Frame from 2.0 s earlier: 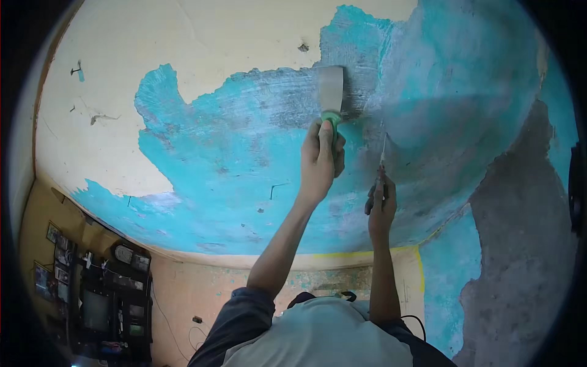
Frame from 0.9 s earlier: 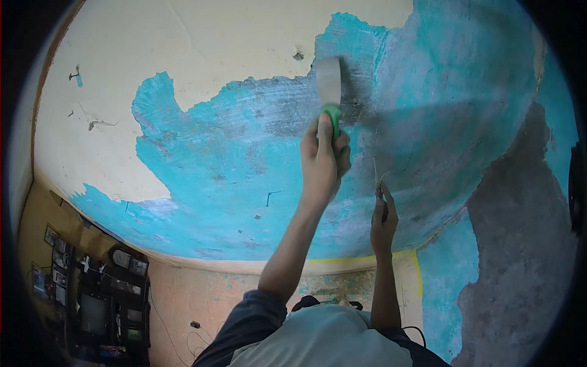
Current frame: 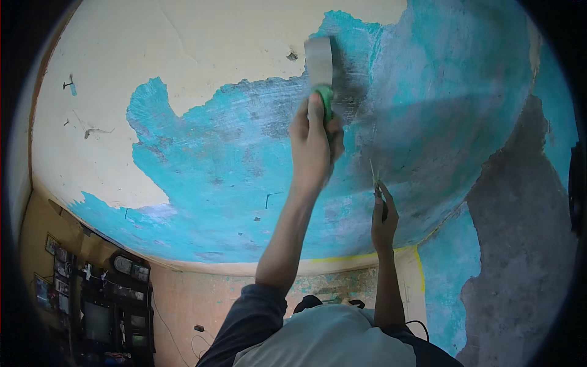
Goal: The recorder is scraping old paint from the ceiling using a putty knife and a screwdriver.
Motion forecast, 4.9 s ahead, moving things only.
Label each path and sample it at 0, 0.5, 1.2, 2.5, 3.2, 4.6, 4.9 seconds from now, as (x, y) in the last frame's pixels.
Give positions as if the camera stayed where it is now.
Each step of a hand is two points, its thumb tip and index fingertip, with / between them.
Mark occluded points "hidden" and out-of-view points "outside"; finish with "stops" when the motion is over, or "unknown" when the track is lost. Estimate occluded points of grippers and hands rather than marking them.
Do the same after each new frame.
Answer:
green-handled putty knife: (322, 83) (322, 90) (313, 110) (313, 123) (312, 104) (313, 108) (313, 118)
left hand: (318, 98)/(336, 102) (317, 103)/(336, 108) (309, 118)/(329, 128) (308, 128)/(322, 142) (305, 116)/(323, 128) (304, 120)/(324, 130) (309, 130)/(323, 136)

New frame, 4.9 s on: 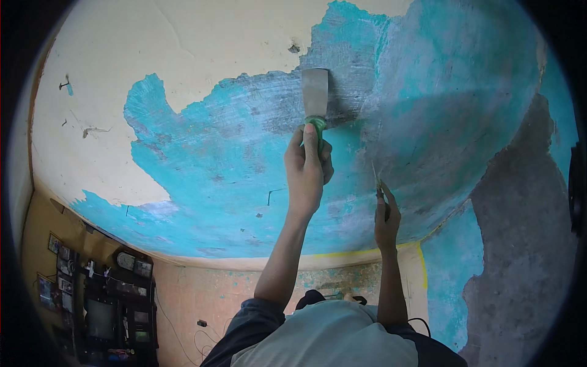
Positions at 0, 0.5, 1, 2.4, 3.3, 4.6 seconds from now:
green-handled putty knife: (316, 112) (295, 109) (307, 106) (313, 98) (314, 103) (314, 93)
left hand: (311, 125)/(326, 131) (303, 124)/(299, 114) (314, 119)/(309, 111) (309, 113)/(320, 110) (307, 111)/(318, 109) (309, 107)/(320, 109)

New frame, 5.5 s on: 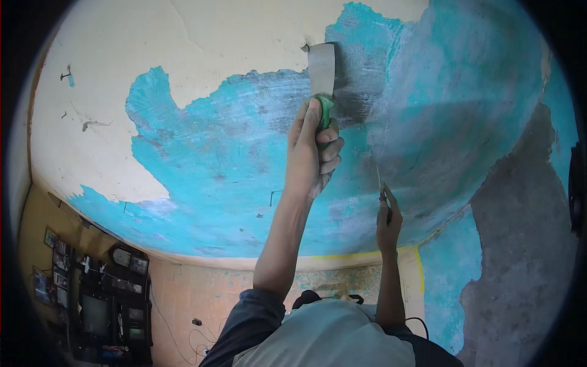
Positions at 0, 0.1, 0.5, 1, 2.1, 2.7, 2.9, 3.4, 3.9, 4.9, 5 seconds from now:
green-handled putty knife: (322, 92) (322, 100) (326, 112) (325, 109) (319, 104) (317, 101) (318, 111) (311, 84) (319, 107) (311, 97) (310, 95)
left hand: (313, 106)/(330, 102) (313, 111)/(332, 107) (318, 119)/(333, 120) (317, 119)/(335, 119) (309, 114)/(327, 114) (308, 112)/(325, 112) (307, 121)/(324, 119) (300, 98)/(321, 98) (310, 117)/(326, 119) (303, 114)/(320, 116) (301, 111)/(320, 111)

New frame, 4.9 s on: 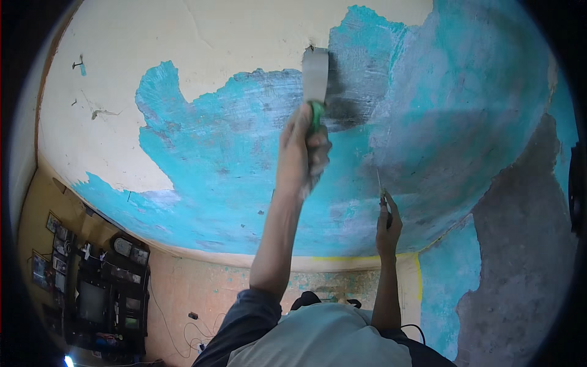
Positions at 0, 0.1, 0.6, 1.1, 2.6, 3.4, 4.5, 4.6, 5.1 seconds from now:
green-handled putty knife: (315, 96) (314, 94) (318, 126) (312, 108) (316, 118) (312, 102) (306, 109) (308, 114) (305, 107)
left hand: (306, 112)/(323, 114) (304, 109)/(323, 110) (309, 130)/(323, 133) (304, 115)/(318, 122) (306, 120)/(323, 120) (300, 110)/(320, 113) (294, 117)/(314, 119) (297, 122)/(317, 124) (292, 118)/(312, 119)

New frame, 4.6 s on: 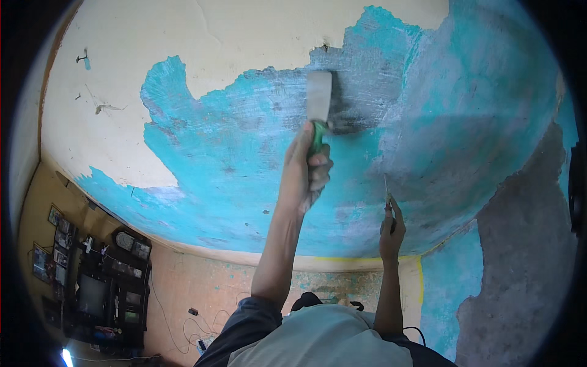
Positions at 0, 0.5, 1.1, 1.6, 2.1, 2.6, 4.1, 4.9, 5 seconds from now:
green-handled putty knife: (317, 117) (314, 109) (315, 121) (312, 100) (316, 106) (314, 102) (313, 103) (311, 105) (313, 100)
left hand: (306, 124)/(326, 127) (301, 120)/(321, 121) (302, 123)/(323, 123) (300, 112)/(318, 116) (304, 110)/(325, 113) (301, 107)/(323, 111) stops

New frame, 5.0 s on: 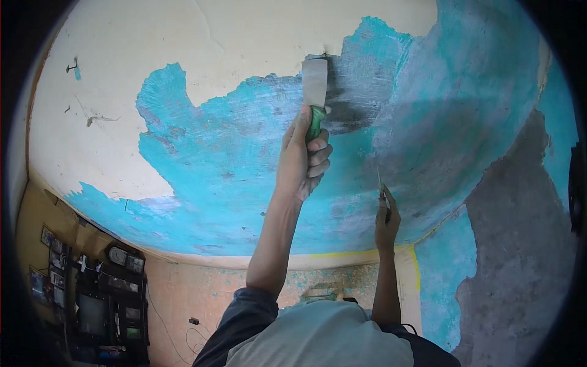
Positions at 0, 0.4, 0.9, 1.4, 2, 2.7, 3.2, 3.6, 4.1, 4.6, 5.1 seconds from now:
green-handled putty knife: (315, 104) (310, 106) (315, 114) (311, 104) (310, 92) (310, 91) (313, 121) (311, 130) (307, 101) (308, 117) (305, 126)
left hand: (302, 112)/(322, 114) (298, 111)/(319, 116) (303, 116)/(325, 119) (301, 111)/(320, 115) (299, 99)/(316, 109) (295, 102)/(316, 107) (299, 122)/(318, 126) (300, 130)/(318, 134) (296, 112)/(312, 118) (296, 119)/(313, 125) (294, 130)/(311, 130)

